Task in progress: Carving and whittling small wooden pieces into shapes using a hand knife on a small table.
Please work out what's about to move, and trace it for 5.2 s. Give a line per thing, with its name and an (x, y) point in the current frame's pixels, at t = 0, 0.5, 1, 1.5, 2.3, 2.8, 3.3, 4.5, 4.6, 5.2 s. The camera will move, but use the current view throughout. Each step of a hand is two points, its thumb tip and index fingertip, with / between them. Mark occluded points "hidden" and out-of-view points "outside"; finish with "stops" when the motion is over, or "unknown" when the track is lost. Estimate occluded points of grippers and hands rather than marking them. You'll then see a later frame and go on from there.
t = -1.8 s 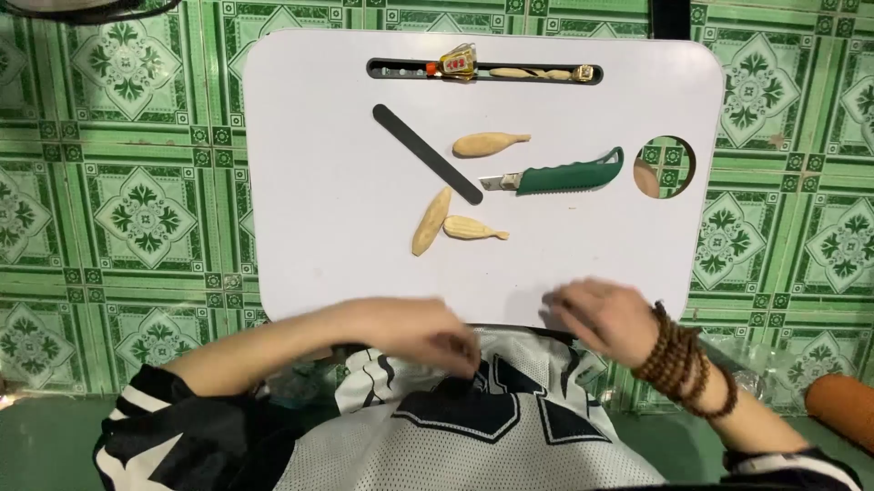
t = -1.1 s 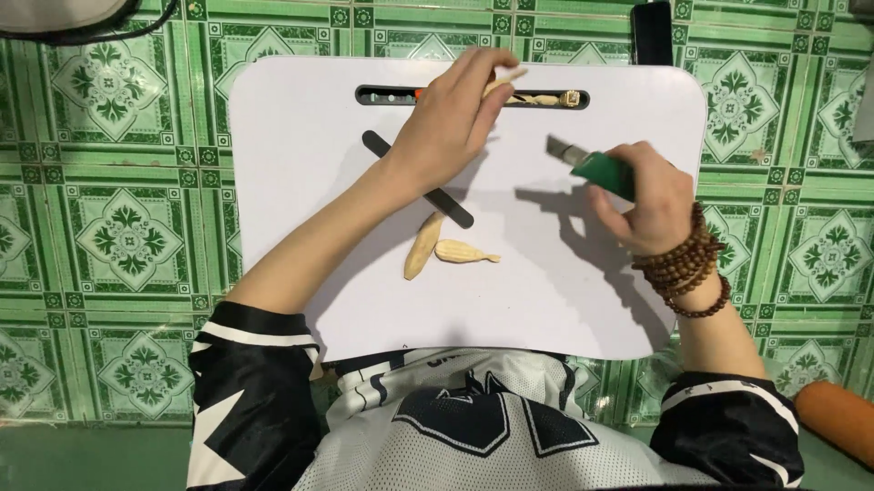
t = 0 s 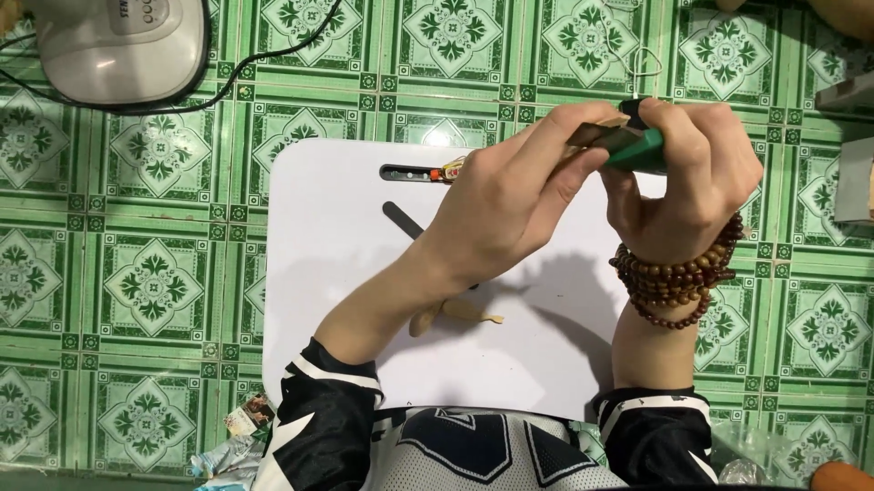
green utility knife: (642, 150) (636, 157) (607, 143) (606, 145) (612, 147) (580, 138) (570, 153) (642, 175) stops
small carved wooden piece: (591, 132) (588, 123) (566, 121) (549, 135) (556, 130) (508, 145) (499, 156) (555, 168) (556, 160) (561, 161)
left hand: (596, 161)/(608, 110) (600, 148)/(599, 106) (580, 156)/(603, 103) (576, 144)/(617, 108) (579, 152)/(601, 103) (549, 154)/(570, 107) (561, 163)/(588, 125) (597, 182)/(554, 187) (602, 183)/(534, 191) (597, 174)/(544, 183)
right hand: (595, 142)/(645, 95) (602, 139)/(649, 109) (585, 150)/(617, 97) (581, 151)/(623, 88) (593, 141)/(639, 95) (573, 145)/(612, 88) (563, 176)/(583, 101) (626, 192)/(605, 146) (631, 192)/(616, 142) (620, 185)/(608, 140)

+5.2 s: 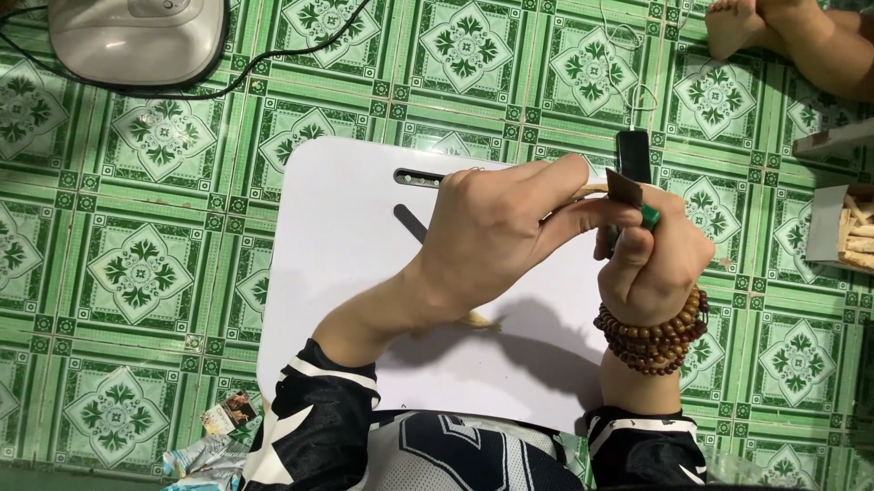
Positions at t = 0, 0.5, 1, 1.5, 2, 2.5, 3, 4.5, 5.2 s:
green utility knife: (647, 217) (645, 207) (633, 204) (619, 201) (629, 204) (642, 204) (646, 205) (649, 231) (637, 227)
small carved wooden piece: (576, 195) (578, 186) (577, 184) (572, 182) (589, 186) (583, 182) (581, 187) (611, 200) (576, 210)
left hand: (621, 212)/(568, 215) (622, 209)/(563, 209) (616, 205)/(562, 204) (623, 198)/(543, 220) (648, 210)/(575, 223) (626, 207)/(594, 191) (633, 210)/(587, 199) (596, 204)/(624, 209) (605, 228)/(588, 214)
right hand: (634, 224)/(621, 181) (634, 213)/(615, 184) (627, 213)/(603, 206) (627, 207)/(586, 197) (630, 212)/(588, 203) (635, 211)/(611, 177) (635, 209)/(617, 175) (602, 221)/(648, 198) (598, 219)/(641, 183)

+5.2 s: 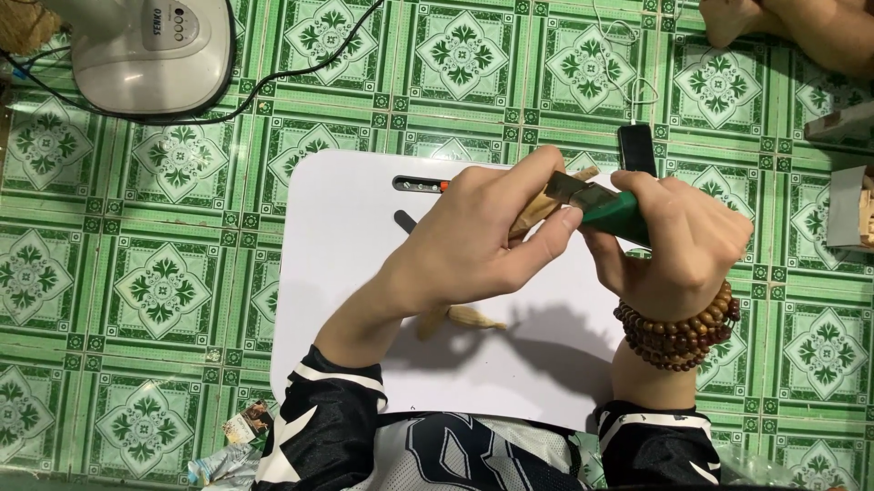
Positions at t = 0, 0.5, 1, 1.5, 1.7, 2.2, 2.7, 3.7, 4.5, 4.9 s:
green utility knife: (617, 215) (625, 209) (626, 203) (617, 205) (617, 204) (618, 198) (618, 205) (619, 204) (691, 247) (701, 254)
small carved wooden piece: (544, 203) (539, 200) (556, 177) (561, 183) (560, 182) (556, 177) (560, 185) (560, 184) (583, 200) (583, 200)
left hand: (573, 218)/(555, 206) (580, 206)/(544, 212) (561, 185)/(587, 164) (562, 199)/(598, 154) (566, 198)/(592, 154) (570, 187)/(578, 159) (569, 202)/(598, 151) (575, 194)/(591, 163) (585, 217)/(612, 171) (582, 219)/(617, 166)
right hand: (577, 211)/(618, 172) (591, 198)/(629, 165) (586, 187)/(624, 164) (579, 190)/(619, 162) (580, 187)/(620, 161) (586, 183)/(632, 147) (580, 190)/(614, 154) (588, 187)/(630, 153) (627, 210)/(659, 189) (643, 214)/(658, 204)

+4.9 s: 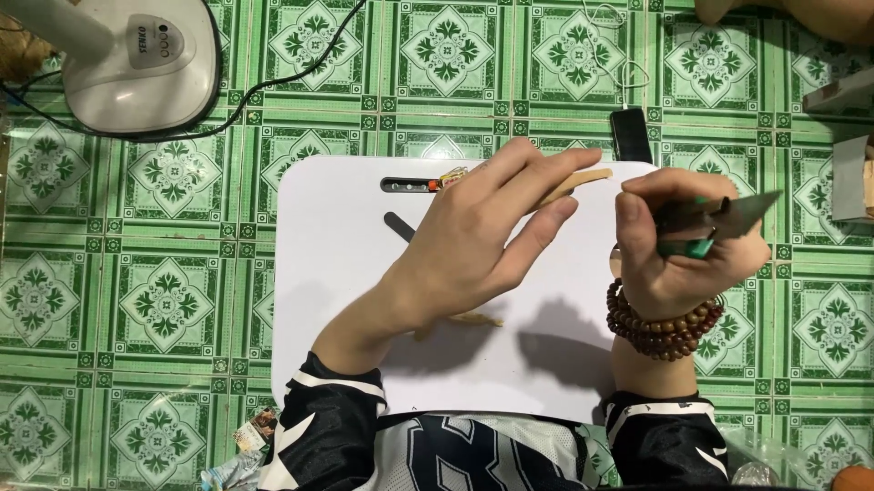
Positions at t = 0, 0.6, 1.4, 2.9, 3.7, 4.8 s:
green utility knife: (691, 233) (668, 237) (626, 204) (604, 204) (597, 199) (603, 204)
small carved wooden piece: (564, 187) (578, 196) (566, 171) (549, 179) (524, 190) (539, 200)
left hand: (564, 207)/(595, 150) (575, 209)/(607, 153) (546, 195)/(560, 155) (535, 190)/(575, 190) (549, 198)/(551, 169) (573, 209)/(581, 175)
right hand: (630, 196)/(644, 185) (619, 194)/(639, 186) (580, 178)/(601, 162) (565, 194)/(582, 157) (570, 182)/(594, 141) (565, 173)/(598, 166)

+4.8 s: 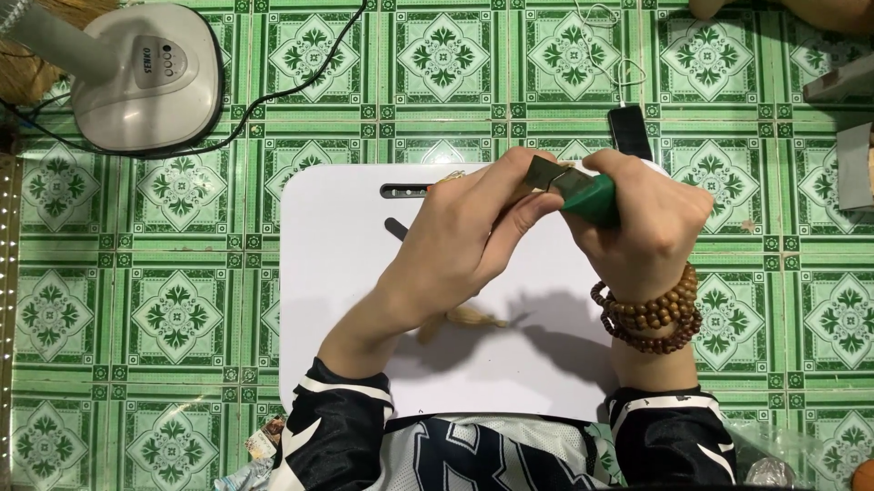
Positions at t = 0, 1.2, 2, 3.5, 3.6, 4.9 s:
green utility knife: (591, 198) (601, 211) (601, 210) (641, 198) (634, 205) (587, 196)
small carved wooden piece: (520, 192) (523, 207) (524, 204) (532, 175) (533, 172) (516, 180)
left hand: (553, 200)/(558, 168) (553, 220)/(562, 185) (558, 214)/(567, 182) (528, 188)/(568, 181) (530, 188)/(569, 166) (539, 190)/(562, 142)
right hand: (553, 170)/(584, 162) (577, 183)/(590, 173) (577, 170)/(594, 175) (594, 203)/(622, 161) (579, 211)/(608, 168) (549, 202)/(571, 158)

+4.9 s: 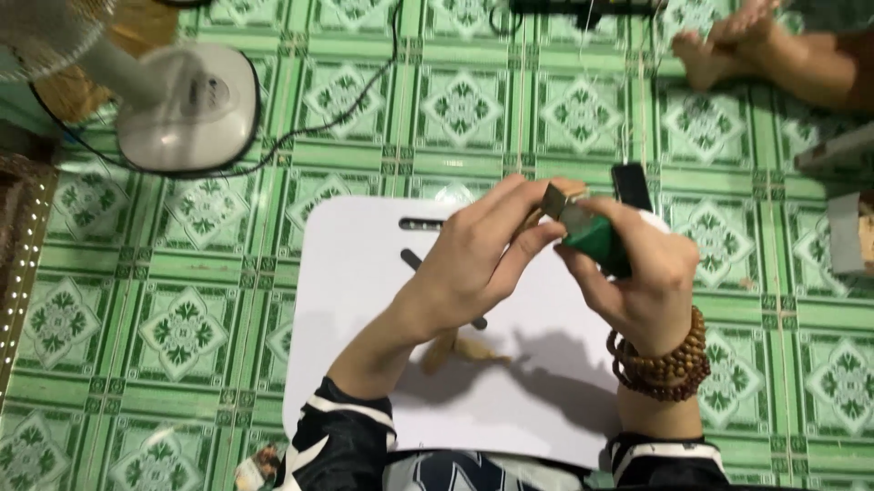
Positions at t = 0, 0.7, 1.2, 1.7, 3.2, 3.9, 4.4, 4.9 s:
green utility knife: (595, 240) (596, 242) (608, 241) (604, 237) (604, 241) (608, 238) (601, 242) (620, 236)
left hand: (554, 229)/(578, 189) (570, 244)/(555, 220) (577, 240)/(545, 236) (574, 234)/(549, 226) (557, 250)/(585, 191) (561, 230)/(568, 196) (557, 232)/(581, 182) (568, 234)/(565, 198)
right hand: (560, 242)/(583, 205) (591, 255)/(560, 211) (600, 249)/(578, 227) (590, 240)/(573, 236) (572, 231)/(600, 194) (579, 221)/(617, 184) (569, 229)/(599, 194) (585, 222)/(626, 185)

